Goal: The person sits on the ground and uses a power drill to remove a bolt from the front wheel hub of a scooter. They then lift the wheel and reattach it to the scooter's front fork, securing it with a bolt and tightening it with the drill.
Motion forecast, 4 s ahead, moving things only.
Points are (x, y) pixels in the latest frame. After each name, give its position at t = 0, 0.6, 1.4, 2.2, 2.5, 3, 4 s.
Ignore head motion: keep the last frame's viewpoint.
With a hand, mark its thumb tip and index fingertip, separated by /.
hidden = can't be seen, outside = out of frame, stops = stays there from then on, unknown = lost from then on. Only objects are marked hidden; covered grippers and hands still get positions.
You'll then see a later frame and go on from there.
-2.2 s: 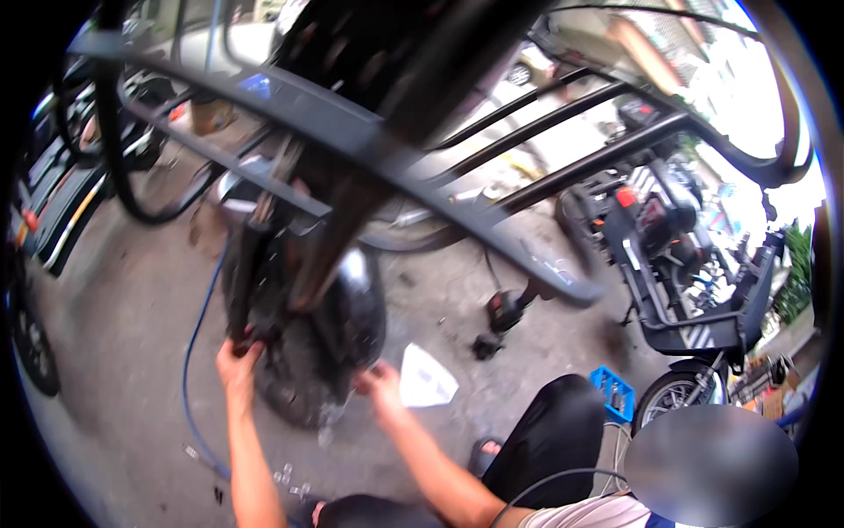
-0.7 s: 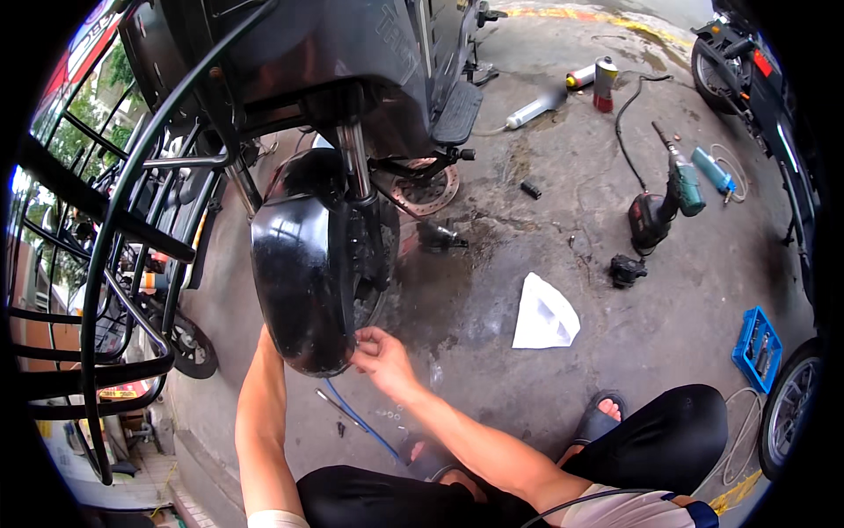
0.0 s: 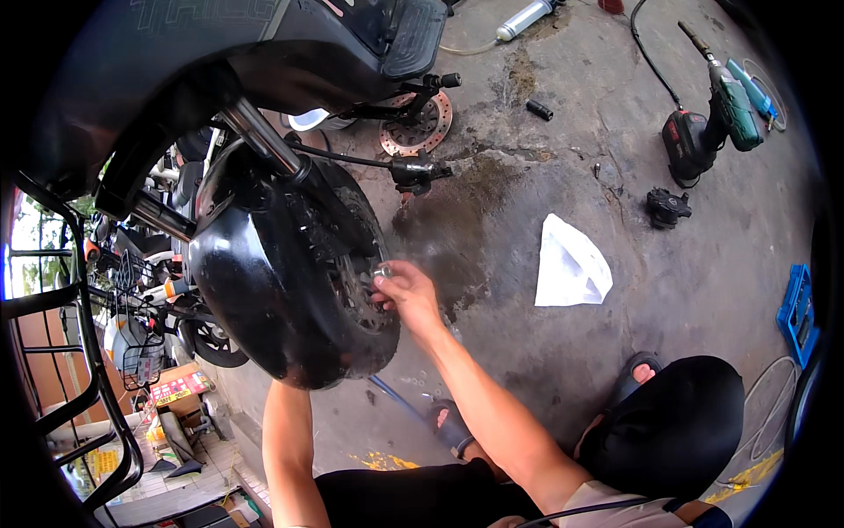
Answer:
metal axle spacer sleeve: (381, 272) (428, 258) (514, 300) stops
short metal spacer ring: hidden hidden (381, 364) (423, 361) (429, 363) (434, 362) (430, 353)
left hand: (308, 284)/(306, 279) (331, 293)/(331, 288) (372, 367)/(376, 357) (414, 362)/(414, 355) (419, 363)/(422, 351) (424, 364)/(425, 356) (425, 361)/(422, 349)
right hand: (378, 278)/(381, 267) (422, 261)/(427, 248) (462, 343)/(466, 339) (442, 352)/(442, 350) (441, 335)/(442, 336) (437, 353)/(440, 346) (433, 340)/(437, 335)

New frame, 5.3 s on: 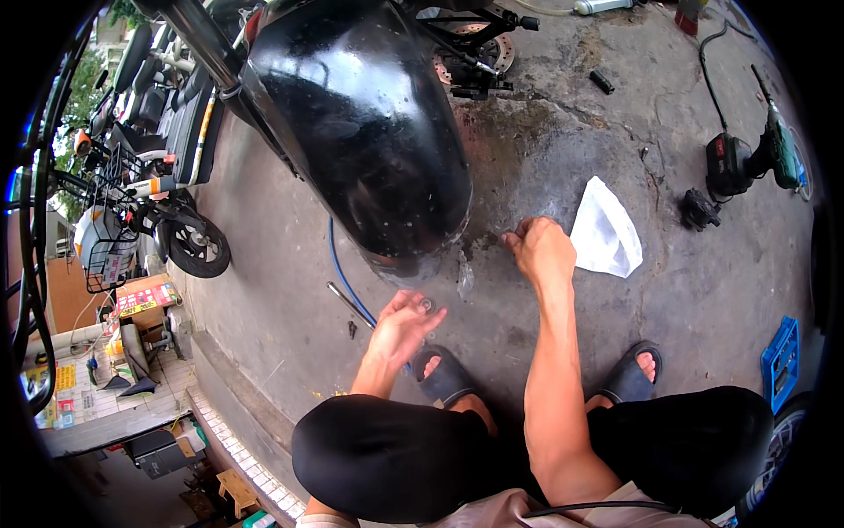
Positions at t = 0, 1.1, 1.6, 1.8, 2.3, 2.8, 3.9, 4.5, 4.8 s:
black scooter front wheel: (414, 264) (414, 264) (426, 169) (428, 164) (386, 159) (387, 159) (381, 159) stops
short metal spacer ring: (426, 304) (498, 263) (455, 222) (439, 208) (394, 167) stops
left hand: (422, 310)/(417, 287) (457, 283)/(472, 265) (427, 274)/(332, 258) (417, 255)/(329, 248) (350, 268)/(312, 243) (350, 266)/(304, 240) (347, 268)/(299, 244) stops
right hand: (519, 247)/(521, 237) (496, 281)/(493, 256) (458, 166)/(459, 163) (465, 167)/(464, 160) (395, 173)/(403, 159) (395, 170)/(403, 160) (398, 165)/(404, 159) (408, 167)/(402, 165) (402, 168)/(399, 165)

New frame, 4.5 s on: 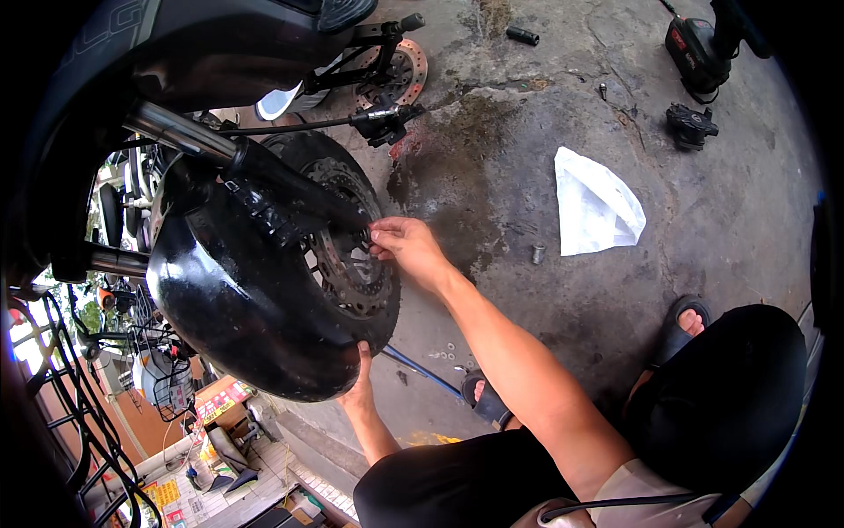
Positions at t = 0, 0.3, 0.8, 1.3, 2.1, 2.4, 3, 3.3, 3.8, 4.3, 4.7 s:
black scooter front wheel: (338, 248) (337, 249) (338, 247) (338, 251) (317, 296) stops
metal axle spacer sleeve: (538, 253) (538, 253) (538, 253) (538, 253) (538, 253) (538, 253) (535, 313) (533, 339) (459, 310) (383, 278) (327, 253)
left hand: (362, 342)/(312, 335) (360, 344)/(311, 337) (360, 344)/(315, 337) (365, 342)/(326, 334) (422, 382)/(426, 366) (451, 395)/(461, 366) (550, 249)/(551, 233) (543, 327)/(538, 315) (343, 242)/(337, 249) (334, 252)/(335, 241) (323, 252)/(325, 247)
right hand: (375, 230)/(371, 228) (370, 233)/(368, 229) (363, 236)/(369, 225) (370, 233)/(371, 223) (365, 217)/(367, 217) (370, 208)/(370, 208) (393, 183)/(392, 191) (402, 175)/(401, 184) (389, 194)/(386, 203) (384, 204)/(381, 215) (380, 223)/(374, 235)

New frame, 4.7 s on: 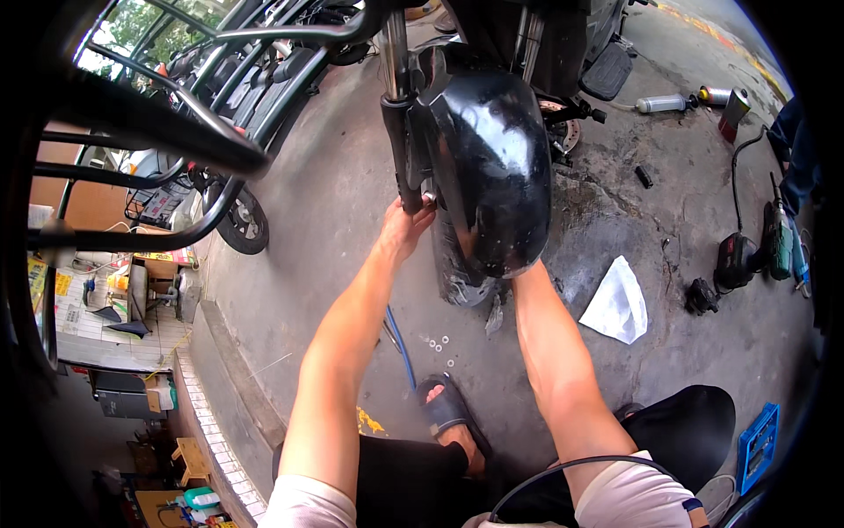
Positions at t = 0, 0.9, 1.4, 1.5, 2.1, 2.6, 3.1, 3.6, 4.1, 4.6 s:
left hand: (421, 196)/(422, 194) (422, 209)/(421, 199) (416, 217)/(427, 207) (409, 217)/(423, 207) (401, 202)/(414, 193) (379, 206)/(392, 199) (377, 207)/(389, 201) (374, 210)/(386, 203) (389, 202)/(400, 195) (391, 204)/(402, 196)
right hand: (479, 212)/(465, 216) (486, 215)/(471, 218) (478, 213)/(463, 214) (471, 217)/(457, 215) (466, 211)/(457, 208) (460, 207)/(453, 205) (463, 207)/(457, 203) (465, 204)/(457, 202) (462, 207)/(459, 201) (461, 211)/(462, 203)

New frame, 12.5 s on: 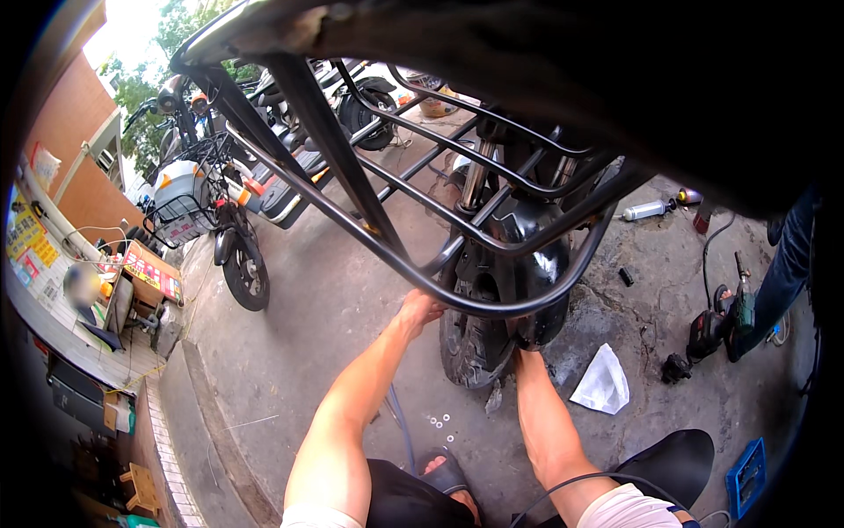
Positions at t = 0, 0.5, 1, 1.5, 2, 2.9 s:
metal axle spacer sleeve: hidden hidden hidden (454, 412) (448, 302) (411, 398)
left hand: (439, 294)/(443, 291) (445, 296)/(451, 290) (430, 316)/(427, 309) (451, 414)/(448, 408) (451, 308)/(447, 298) (409, 398)/(409, 396)

